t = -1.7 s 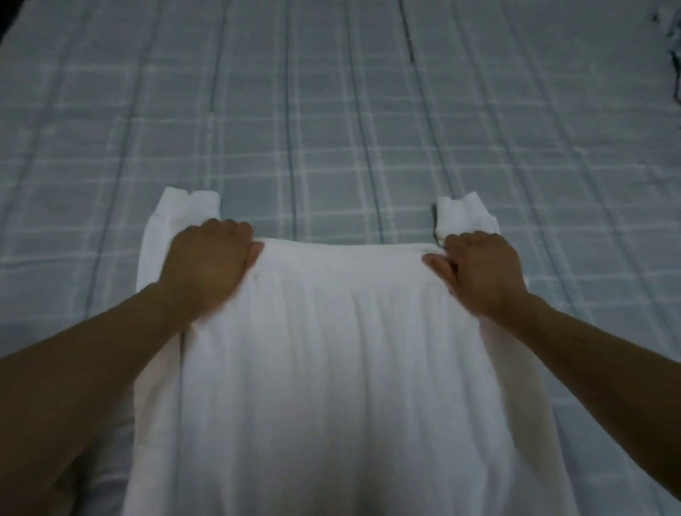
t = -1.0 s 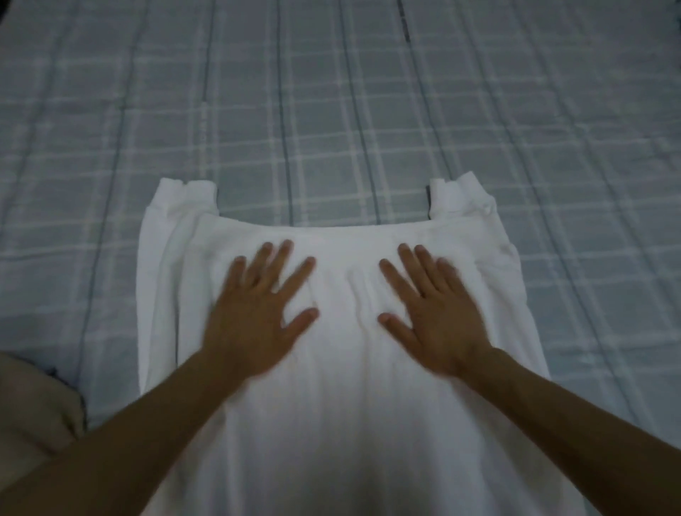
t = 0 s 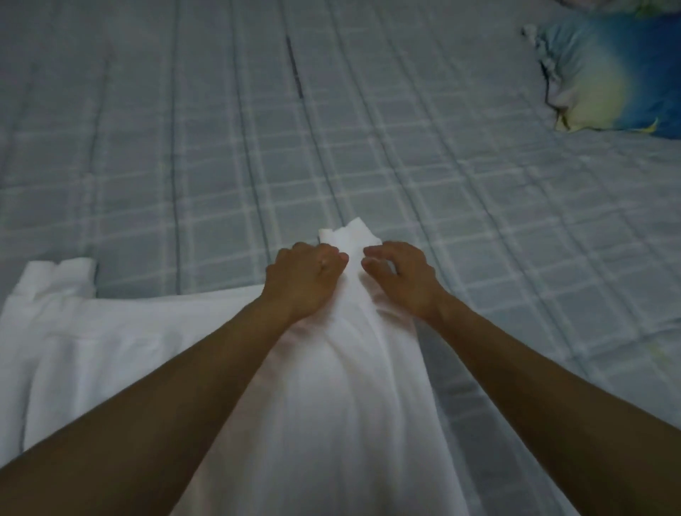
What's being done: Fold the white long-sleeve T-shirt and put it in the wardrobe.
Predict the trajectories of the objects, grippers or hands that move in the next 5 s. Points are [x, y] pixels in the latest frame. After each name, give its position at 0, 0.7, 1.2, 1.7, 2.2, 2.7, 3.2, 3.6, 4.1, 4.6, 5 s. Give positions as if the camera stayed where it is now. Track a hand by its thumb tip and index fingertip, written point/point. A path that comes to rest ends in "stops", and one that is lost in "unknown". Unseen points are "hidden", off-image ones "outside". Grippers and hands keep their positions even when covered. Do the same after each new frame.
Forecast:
white long-sleeve T-shirt: [271, 420] [378, 468] [246, 515] [246, 515] [246, 515] outside outside outside hidden hidden hidden
left hand: [342, 253]/[338, 263] [526, 239]/[506, 222] [428, 360]/[425, 327] [397, 458]/[392, 392] outside outside unknown
right hand: [365, 259]/[365, 254] [551, 229]/[541, 246] [476, 397]/[494, 350] [493, 440]/[508, 389] outside outside outside unknown

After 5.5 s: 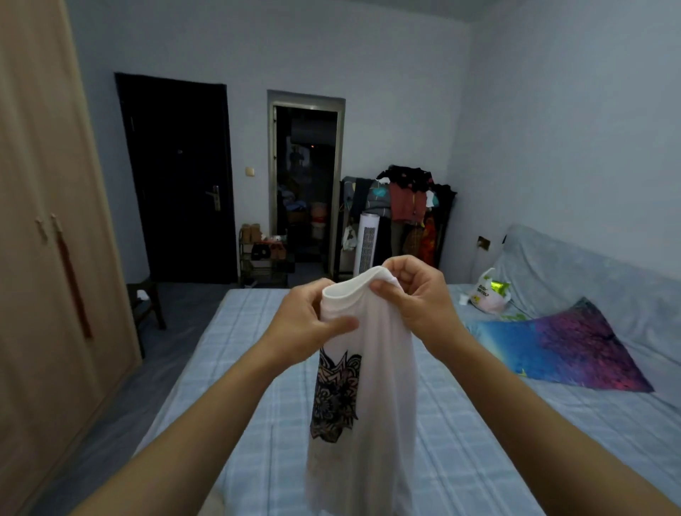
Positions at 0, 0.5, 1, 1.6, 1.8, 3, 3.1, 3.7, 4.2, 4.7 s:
white long-sleeve T-shirt: [362, 415] [384, 471] [368, 465] [352, 453] [333, 471] [331, 446] [330, 474] outside outside outside
left hand: [360, 321]/[351, 306] [417, 324]/[423, 319] [408, 315]/[414, 313] [326, 300]/[331, 292] [320, 311]/[323, 307] [284, 419]/[281, 421] [283, 473]/[281, 473] outside outside [310, 506]/[305, 479]
right hand: [370, 282]/[378, 277] [447, 346]/[447, 335] [439, 452]/[439, 443] [438, 398]/[441, 393] [399, 396]/[407, 402] [382, 423]/[382, 426] [386, 477]/[387, 480] outside outside [320, 497]/[322, 471]

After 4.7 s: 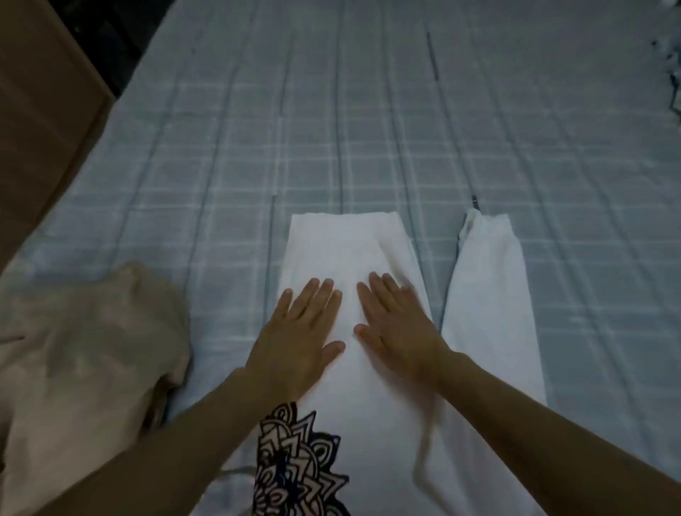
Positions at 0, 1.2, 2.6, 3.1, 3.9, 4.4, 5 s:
white long-sleeve T-shirt: [367, 404] [367, 404] [417, 416] [443, 411] [397, 378] [356, 392] [359, 403]
left hand: [340, 340]/[332, 292] [448, 266]/[433, 231] [591, 295]/[583, 255] [614, 275]/[596, 279] [532, 164]/[525, 161] [334, 254]/[331, 250] [350, 257]/[334, 218]
right hand: [359, 323]/[364, 281] [470, 270]/[481, 238] [608, 301]/[632, 274] [626, 275]/[625, 279] [499, 201]/[498, 158] [339, 279]/[342, 246] [366, 337]/[372, 292]

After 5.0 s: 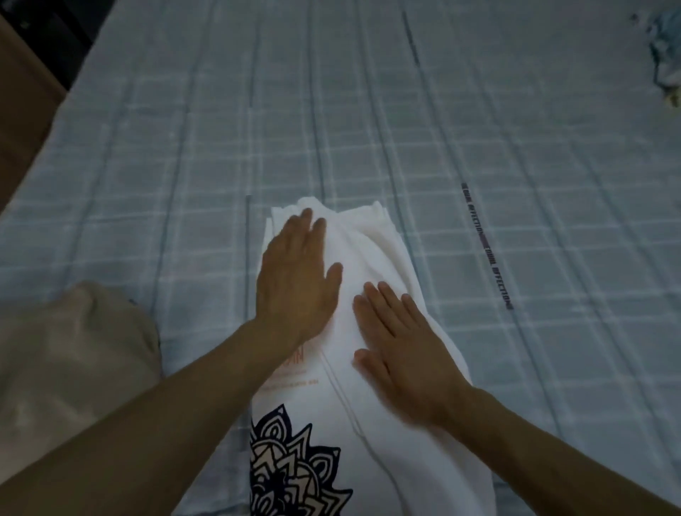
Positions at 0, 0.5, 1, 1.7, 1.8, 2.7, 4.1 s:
white long-sleeve T-shirt: [351, 404] [351, 404] [351, 404] [351, 404] [351, 404] [365, 429] [352, 322]
left hand: [335, 260]/[314, 217] [350, 292]/[336, 251] outside/[377, 459] outside outside outside [260, 222]/[246, 214]
right hand: [359, 347]/[362, 296] [367, 386]/[372, 330] outside/[411, 496] outside outside outside [387, 225]/[392, 211]

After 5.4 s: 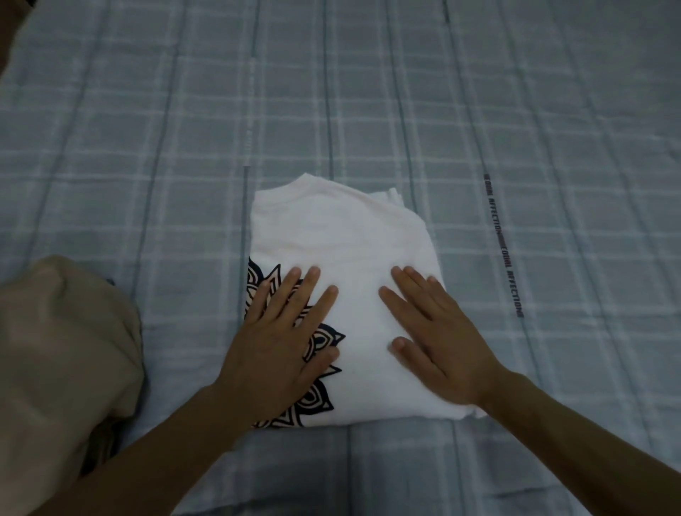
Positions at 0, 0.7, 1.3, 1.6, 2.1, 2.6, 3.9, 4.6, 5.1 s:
white long-sleeve T-shirt: [351, 309] [351, 308] [375, 477] [372, 436] [367, 369] [361, 351] [369, 341] hidden hidden
left hand: [334, 344]/[327, 289] [282, 406]/[307, 391] outside [302, 454]/[314, 432] [300, 325]/[305, 298] [345, 362]/[345, 305] [288, 407]/[333, 359] unknown
right hand: [395, 333]/[388, 287] [427, 414]/[401, 358] outside [473, 482]/[433, 412] [411, 338]/[409, 302] [376, 352]/[385, 292] [429, 401]/[407, 350] unknown

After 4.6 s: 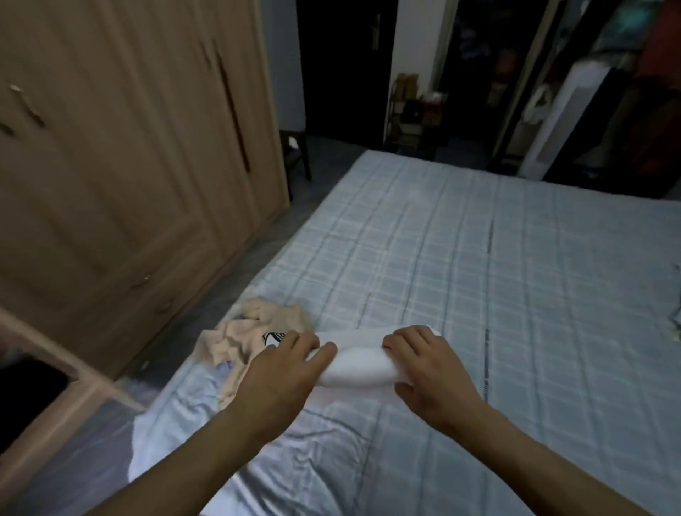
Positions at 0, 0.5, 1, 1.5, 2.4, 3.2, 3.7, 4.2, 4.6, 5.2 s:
white long-sleeve T-shirt: [356, 360] [65, 385] outside outside outside outside outside outside outside outside
left hand: [294, 395]/[321, 360] outside outside outside outside outside outside outside outside outside
right hand: [402, 389]/[388, 352] [151, 375]/[110, 336] outside outside outside outside outside outside outside outside

